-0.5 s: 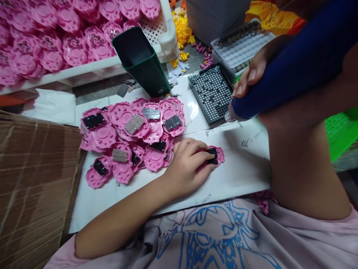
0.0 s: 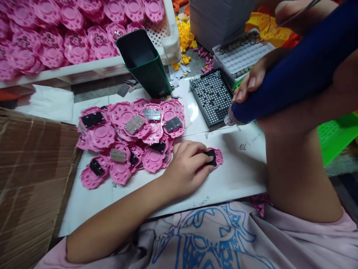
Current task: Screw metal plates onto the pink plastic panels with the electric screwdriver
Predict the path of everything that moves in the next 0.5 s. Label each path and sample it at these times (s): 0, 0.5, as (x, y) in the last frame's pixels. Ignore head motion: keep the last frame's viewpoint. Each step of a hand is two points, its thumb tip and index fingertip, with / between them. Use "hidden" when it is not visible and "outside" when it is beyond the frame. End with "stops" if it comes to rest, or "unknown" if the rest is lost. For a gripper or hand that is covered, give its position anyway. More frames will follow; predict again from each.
blue electric screwdriver: (294, 72) (301, 53)

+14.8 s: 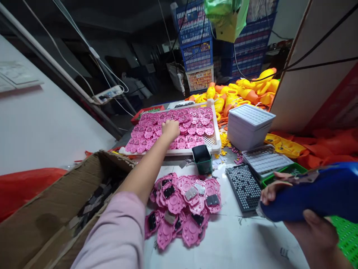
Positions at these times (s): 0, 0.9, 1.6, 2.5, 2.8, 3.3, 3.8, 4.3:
blue electric screwdriver: (313, 194) (300, 199) (332, 185) (339, 184) (331, 190) (331, 194) (328, 193) (324, 195)
pink plastic panel: hidden (174, 107) outside outside outside outside outside outside
grey metal plate: hidden hidden hidden hidden (183, 154) outside outside (254, 267)
left hand: (182, 128)/(179, 124) (179, 114)/(174, 106) outside/(249, 262) (185, 163)/(182, 161) (184, 157)/(184, 153) outside outside outside
right hand: (309, 212)/(281, 185) (310, 203)/(287, 178) (306, 203)/(289, 176) (302, 200)/(291, 177) (313, 202)/(296, 174) (310, 202)/(293, 177) (311, 200)/(293, 177) (308, 199)/(291, 182)

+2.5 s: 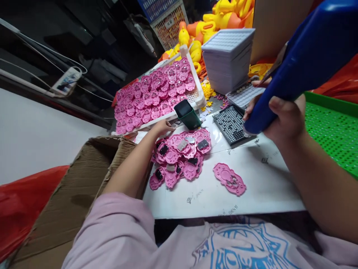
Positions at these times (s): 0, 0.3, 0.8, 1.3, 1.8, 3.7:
blue electric screwdriver: (299, 67) (291, 78) (290, 83) (288, 84) (285, 88) (278, 101)
pink plastic panel: (229, 179) (229, 179) (234, 181) (237, 182) (241, 177) (242, 176)
grey metal plate: hidden (168, 119) (233, 181) (235, 180) (239, 177) (242, 177)
left hand: (175, 128)/(173, 127) (169, 121)/(169, 117) (228, 185)/(230, 187) (231, 185)/(234, 184) (241, 184)/(241, 180) (240, 184)/(242, 179)
right hand: (264, 103)/(258, 89) (272, 99)/(262, 82) (270, 99)/(260, 87) (271, 97)/(260, 88) (268, 98)/(259, 94) (292, 78)/(269, 80)

